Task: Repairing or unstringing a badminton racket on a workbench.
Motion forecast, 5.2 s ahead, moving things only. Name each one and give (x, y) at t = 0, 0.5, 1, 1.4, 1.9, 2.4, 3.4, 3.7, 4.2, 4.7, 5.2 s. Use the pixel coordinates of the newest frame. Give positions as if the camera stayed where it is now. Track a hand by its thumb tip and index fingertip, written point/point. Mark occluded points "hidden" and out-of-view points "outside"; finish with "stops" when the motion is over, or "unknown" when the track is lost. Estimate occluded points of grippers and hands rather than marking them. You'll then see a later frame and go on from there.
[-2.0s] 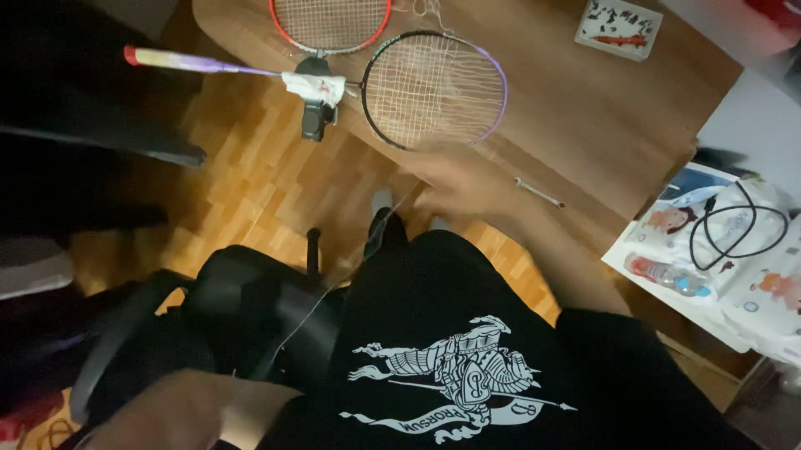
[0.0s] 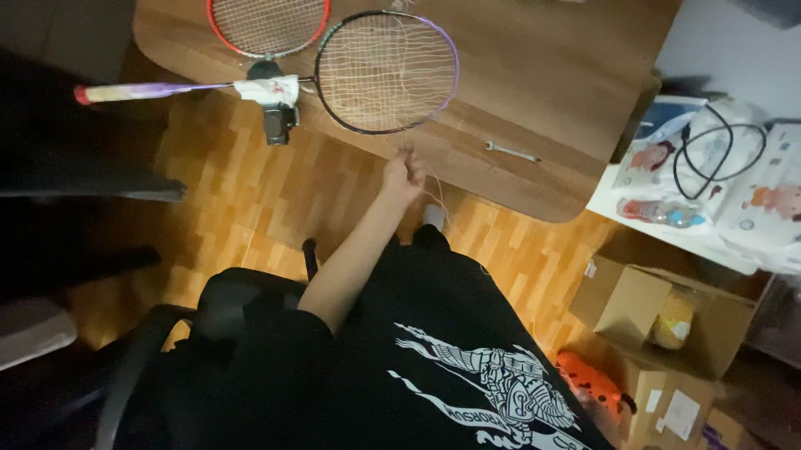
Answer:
thin white racket string: (432, 195) (414, 214) (437, 173) (434, 185) (453, 168) (432, 179) (432, 182) (424, 173) (413, 151) (435, 166) (417, 165)
left hand: (403, 145)/(408, 154) (426, 226)/(420, 238) (358, 197)/(371, 189) (396, 166)/(408, 166) (396, 220)/(392, 226) (422, 215)/(429, 219) (419, 146)/(418, 131) (407, 156)/(411, 152) (401, 156)/(406, 150) (407, 140)/(409, 144) (414, 143)/(414, 140)

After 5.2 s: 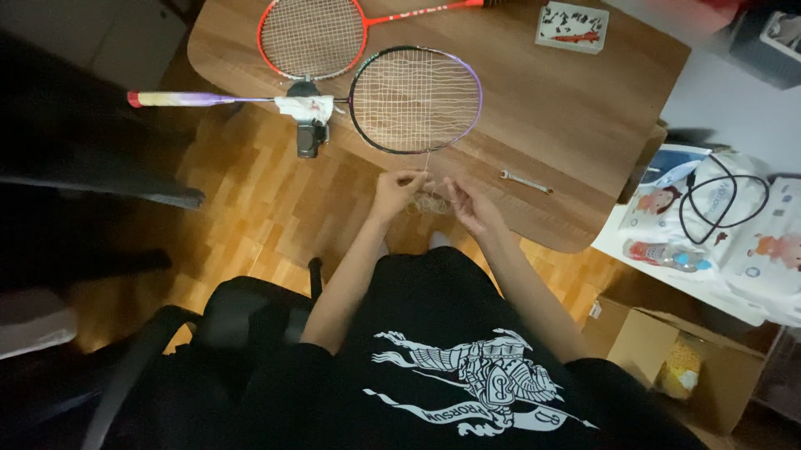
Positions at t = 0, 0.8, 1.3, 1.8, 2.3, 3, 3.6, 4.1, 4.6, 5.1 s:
left hand: (427, 180)/(426, 177) (422, 190)/(428, 180) stops
right hand: (462, 183)/(463, 181) (443, 185)/(447, 180) (455, 175)/(455, 180) (444, 167)/(441, 171) (442, 167)/(444, 164) (441, 166)/(443, 163) (443, 167)/(443, 161) (435, 158)/(448, 153) (437, 154)/(439, 145) (443, 129)/(445, 129)

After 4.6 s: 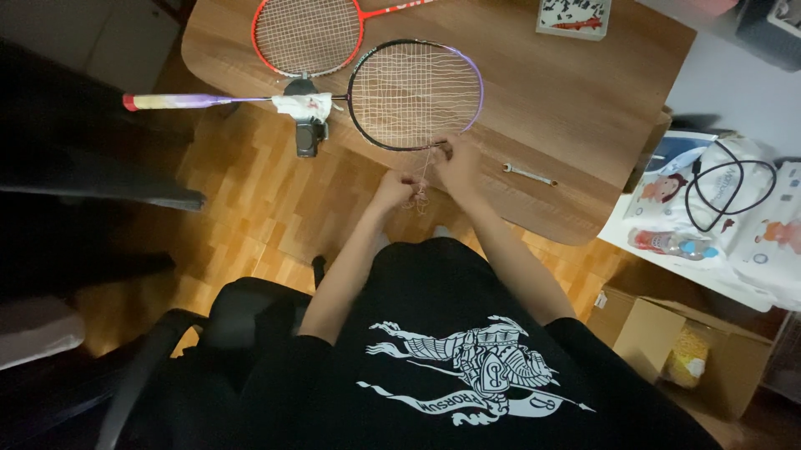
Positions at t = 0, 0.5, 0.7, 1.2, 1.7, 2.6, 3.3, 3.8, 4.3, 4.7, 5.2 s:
left hand: (422, 190)/(423, 186) (423, 189)/(424, 184) (428, 191)/(431, 184) (432, 201)/(437, 194) (433, 199)/(436, 194) stops
right hand: (434, 149)/(435, 140) (439, 123)/(441, 123) (442, 92)/(443, 95) (453, 57)/(453, 63) (458, 56)/(458, 61) (458, 52)/(459, 59) (458, 58)/(459, 60) stops

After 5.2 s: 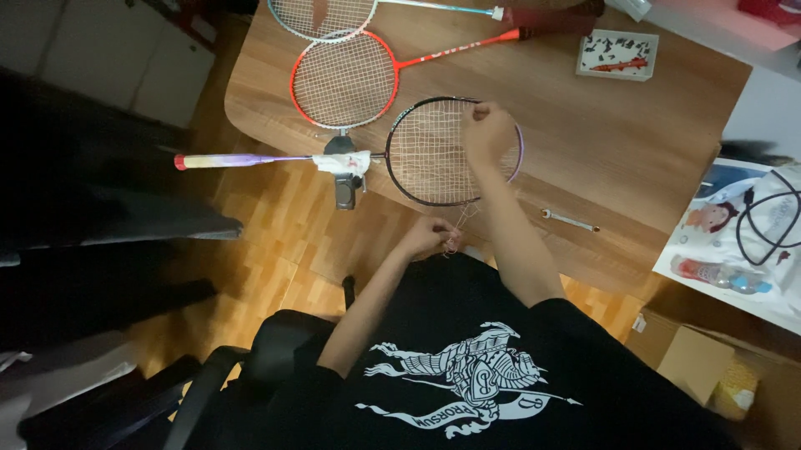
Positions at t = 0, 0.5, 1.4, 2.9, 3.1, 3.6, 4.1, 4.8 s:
right hand: (472, 110)/(474, 113) (475, 110)/(476, 112) (473, 114)/(475, 118) (491, 110)/(491, 114) (483, 106)/(483, 110) (484, 114)/(490, 112) (493, 109)/(500, 117) (490, 118)/(498, 126)

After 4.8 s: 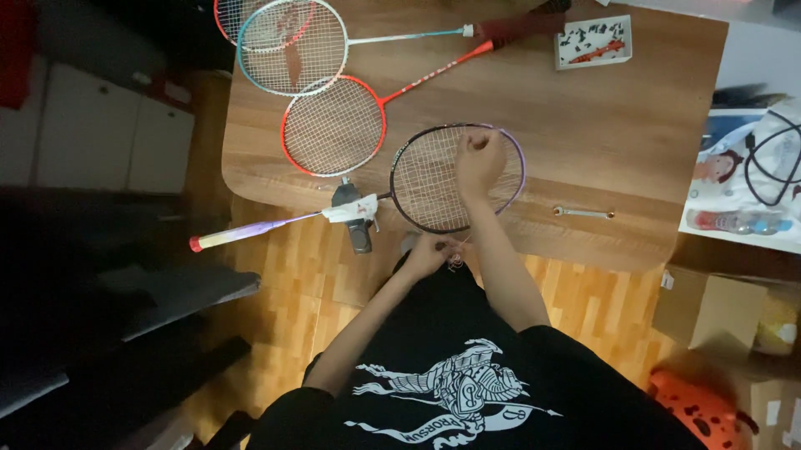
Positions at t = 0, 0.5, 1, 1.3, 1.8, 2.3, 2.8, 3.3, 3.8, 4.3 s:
right hand: (466, 138)/(474, 145) (467, 139)/(475, 142) (471, 136)/(476, 141) (472, 140)/(477, 142) (466, 139)/(476, 144) (469, 142)/(476, 148) (466, 133)/(470, 152) (464, 141)/(464, 136) (465, 133)/(467, 135) (480, 113)/(481, 112)

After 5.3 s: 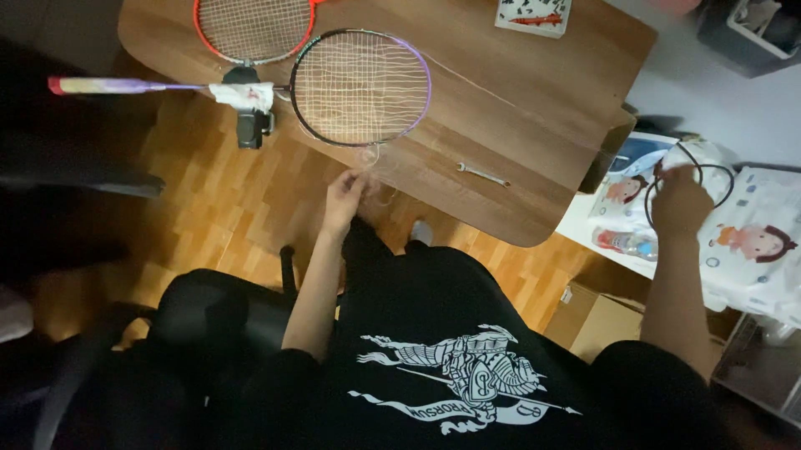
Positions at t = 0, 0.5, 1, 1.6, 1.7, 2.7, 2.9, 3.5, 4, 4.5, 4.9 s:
thin white racket string: (373, 169) (372, 160) (453, 117) (461, 176) (477, 219) (507, 117) (518, 140) (526, 164) (522, 162) outside outside
left hand: (363, 179)/(369, 178) (421, 179)/(427, 181) (471, 164)/(488, 153) (511, 323)/(506, 329) (496, 283)/(497, 290) (473, 88)/(492, 88) (503, 130)/(526, 131) (563, 254)/(571, 268) (470, 207)/(486, 191) (409, 21)/(422, 28) outside
right hand: (664, 177)/(669, 177) (641, 343)/(654, 353) unknown

